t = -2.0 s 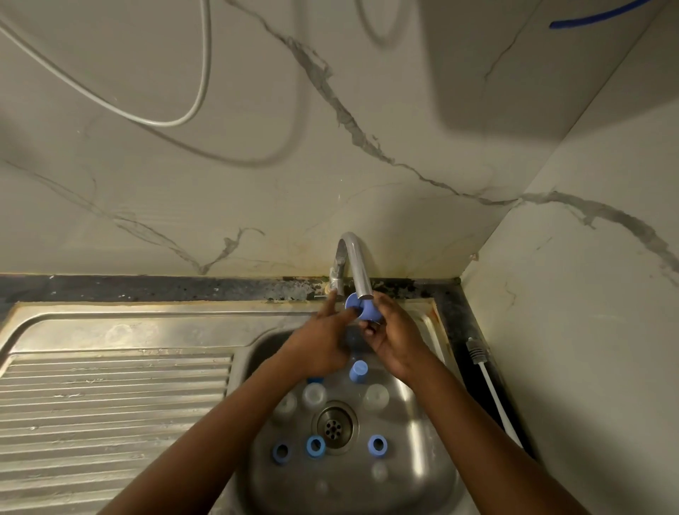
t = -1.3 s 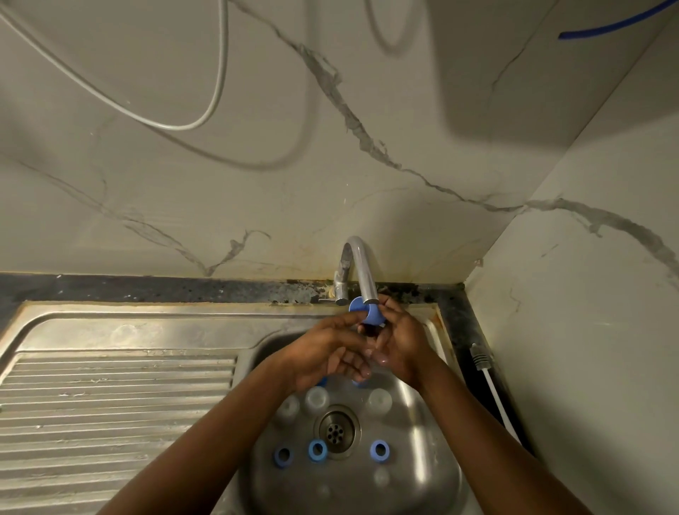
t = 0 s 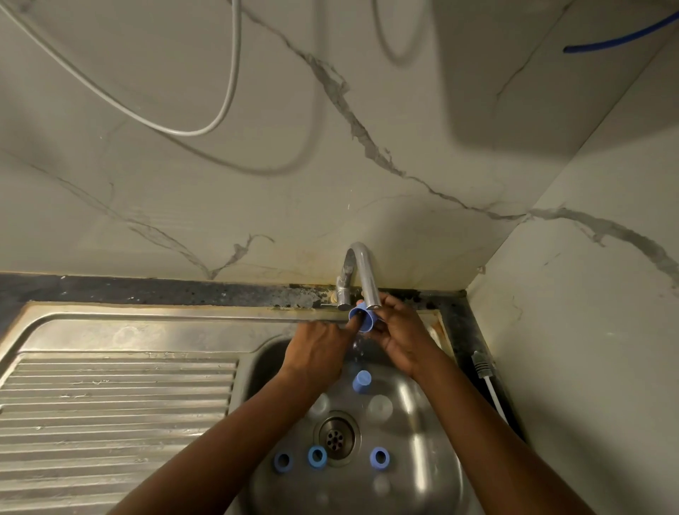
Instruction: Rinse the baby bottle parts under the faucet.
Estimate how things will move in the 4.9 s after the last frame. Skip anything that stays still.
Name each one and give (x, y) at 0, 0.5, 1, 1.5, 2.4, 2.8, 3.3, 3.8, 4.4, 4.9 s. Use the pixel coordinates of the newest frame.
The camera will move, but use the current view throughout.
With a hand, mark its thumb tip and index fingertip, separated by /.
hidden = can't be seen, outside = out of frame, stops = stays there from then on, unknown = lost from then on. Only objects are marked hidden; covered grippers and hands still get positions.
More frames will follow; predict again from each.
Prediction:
blue bottle cap: (363, 317) (358, 314) (367, 316) (380, 318) (357, 315) (357, 319) (361, 321) (363, 320) (357, 323) (351, 328)
left hand: (341, 341)/(360, 303) (392, 350)/(394, 313) (360, 314)/(367, 333) (375, 315)/(384, 326) (352, 312)/(361, 317) (336, 306)/(355, 312) (341, 312)/(360, 321) (354, 312)/(362, 310) (351, 314)/(358, 312) (359, 327)/(362, 325)
right hand: (367, 307)/(364, 298) (376, 306)/(366, 301) (376, 303)/(365, 308) (393, 296)/(380, 305) (367, 308)/(359, 305) (362, 318)/(356, 306) (360, 315)/(357, 310) (375, 309)/(364, 307) (370, 308)/(361, 323) (362, 316)/(358, 312)

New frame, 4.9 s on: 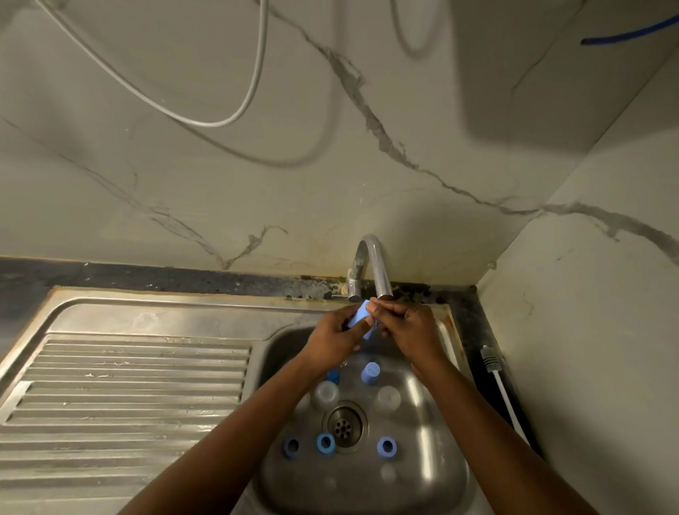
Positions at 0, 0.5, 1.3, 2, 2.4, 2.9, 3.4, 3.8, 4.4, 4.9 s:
blue bottle cap: (363, 316) (294, 334) (216, 345) stops
clear baby bottle: hidden (296, 400) (318, 366) (338, 337) (358, 323) (357, 316) (367, 318) (376, 308) (389, 313) (391, 313)
left hand: (370, 316)/(373, 315) (304, 339)/(297, 319) (230, 356)/(218, 338) (283, 342)/(273, 317) (361, 333)/(356, 308) (351, 317)/(352, 304) (362, 314)/(364, 302) (383, 307)/(372, 296) (382, 306)/(385, 299) (366, 297)/(377, 308)
right hand: (373, 306)/(369, 302) (335, 348)/(332, 350) (301, 408)/(286, 381) (346, 342)/(356, 312) (374, 314)/(375, 301) (360, 307)/(359, 300) (369, 292)/(369, 296) (387, 295)/(380, 299) (410, 299)/(394, 306) (404, 299)/(401, 297)

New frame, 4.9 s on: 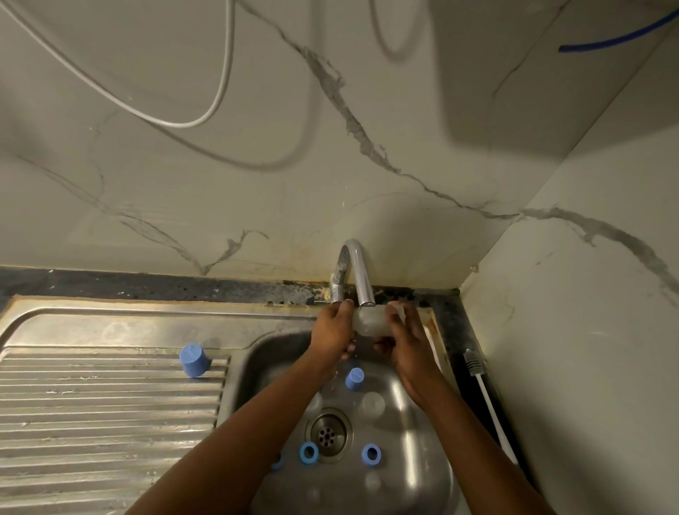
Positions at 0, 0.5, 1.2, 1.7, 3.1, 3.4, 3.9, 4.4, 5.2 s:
clear baby bottle: (373, 321) (369, 328) (351, 314) (339, 310) (351, 322) (362, 320) (369, 330) (374, 332) (344, 338)
left hand: (349, 304)/(359, 315) (356, 310)/(359, 315) (334, 295)/(342, 308) (333, 308)/(331, 297) (341, 313)/(338, 307) (355, 304)/(355, 304) (356, 311)/(360, 307) (365, 309)/(366, 312) (317, 321)/(321, 326)
right hand: (387, 306)/(384, 303) (378, 305)/(371, 316) (349, 312)/(352, 297) (353, 301)/(351, 305) (356, 330)/(358, 311) (368, 311)/(369, 304) (386, 321)/(365, 333) (363, 348)/(381, 323) (333, 353)/(352, 313)

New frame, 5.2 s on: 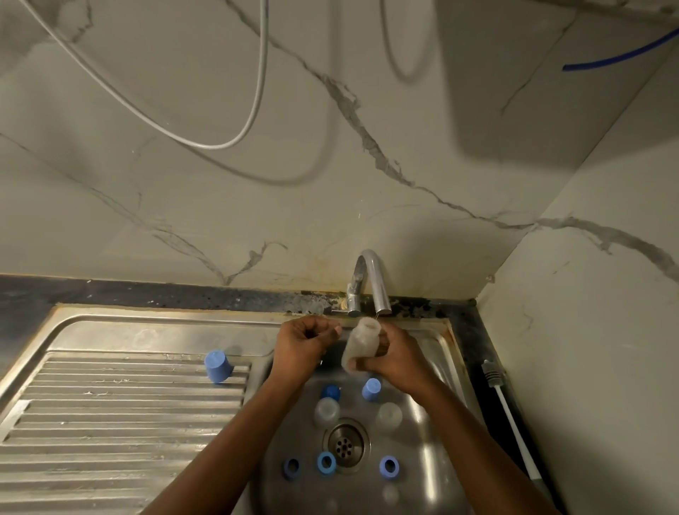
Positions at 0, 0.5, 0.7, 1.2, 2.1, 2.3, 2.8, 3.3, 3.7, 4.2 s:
clear baby bottle: (361, 345) (362, 348) (371, 343) (368, 347) (368, 356) (356, 372) (261, 392) (194, 397) (197, 393) (195, 398)
left hand: (335, 327)/(339, 333) (330, 331)/(334, 338) (328, 331)/(333, 337) (324, 335)/(330, 340) (353, 397)/(339, 350) (368, 409)/(338, 356) (274, 411)/(256, 381) (211, 414)/(190, 392) (213, 409)/(192, 386) (209, 418)/(179, 391)
right hand: (351, 360)/(368, 321) (351, 364)/(368, 326) (355, 361)/(372, 326) (351, 363)/(367, 340) (380, 345)/(346, 373) (366, 358)/(333, 387) (304, 382)/(281, 410) (297, 403)/(283, 418) stops

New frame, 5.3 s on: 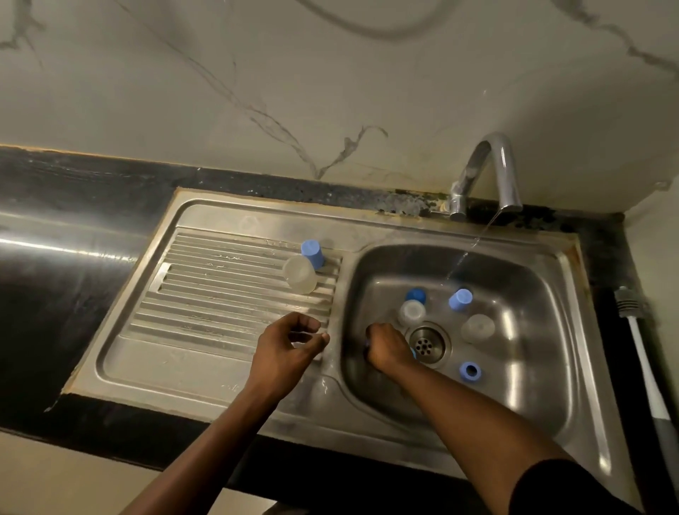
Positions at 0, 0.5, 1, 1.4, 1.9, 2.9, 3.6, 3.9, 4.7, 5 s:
blue bottle screw ring: (368, 348) (443, 257) (492, 226) (487, 223) (496, 227) (481, 225) (482, 228) (472, 225) (485, 225) (479, 224)
left hand: (326, 336)/(318, 333) (404, 278)/(411, 278) (488, 217)/(496, 232) (481, 211)/(491, 228) (485, 220)/(498, 234) (470, 217)/(492, 232) (479, 211)/(484, 222) (467, 206)/(483, 226) (484, 208)/(492, 226) (465, 217)/(473, 222)
right hand: (371, 348)/(370, 345) (446, 258)/(445, 243) (494, 215)/(479, 215) (491, 215)/(478, 214) (511, 209)/(484, 224) (490, 219)/(474, 220) (495, 211)/(475, 236) (492, 213)/(472, 232) (490, 218)/(483, 216) (487, 223)/(475, 221)

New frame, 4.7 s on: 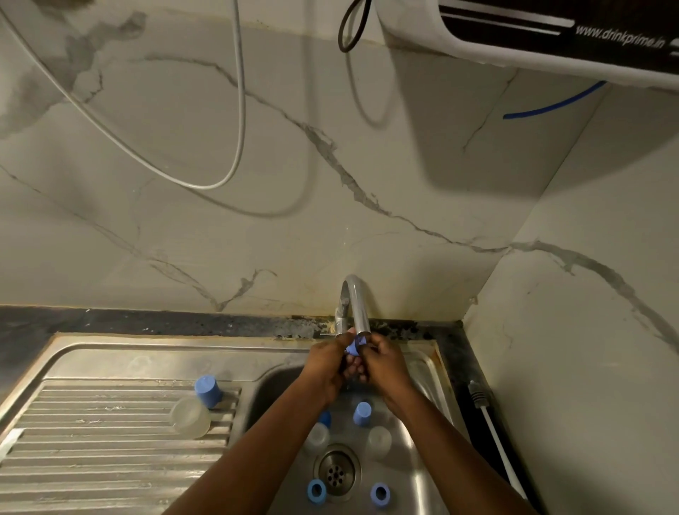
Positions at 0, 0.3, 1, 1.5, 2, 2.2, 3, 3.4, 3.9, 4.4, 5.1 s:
blue bottle screw ring: (355, 345) (352, 344) (366, 341) (360, 340) (360, 342) (358, 349) (357, 344) (355, 348) (354, 349) (335, 369) (211, 460)
left hand: (351, 332)/(360, 346) (339, 340)/(347, 343) (342, 378)/(361, 335) (352, 387)/(367, 344) (323, 391)/(353, 338) (352, 388)/(360, 360) (350, 381)/(361, 350) (325, 387)/(351, 340) (351, 374)/(357, 356) (343, 382)/(337, 365) (226, 473)/(212, 462)
right hand: (357, 340)/(352, 338) (356, 344)/(348, 342) (362, 351)/(361, 337) (360, 351)/(359, 342) (355, 353)/(356, 336) (354, 360)/(355, 337) (350, 354)/(352, 339) (354, 365)/(350, 348) (358, 341)/(352, 339) (351, 368)/(340, 369) (295, 445)/(289, 451)

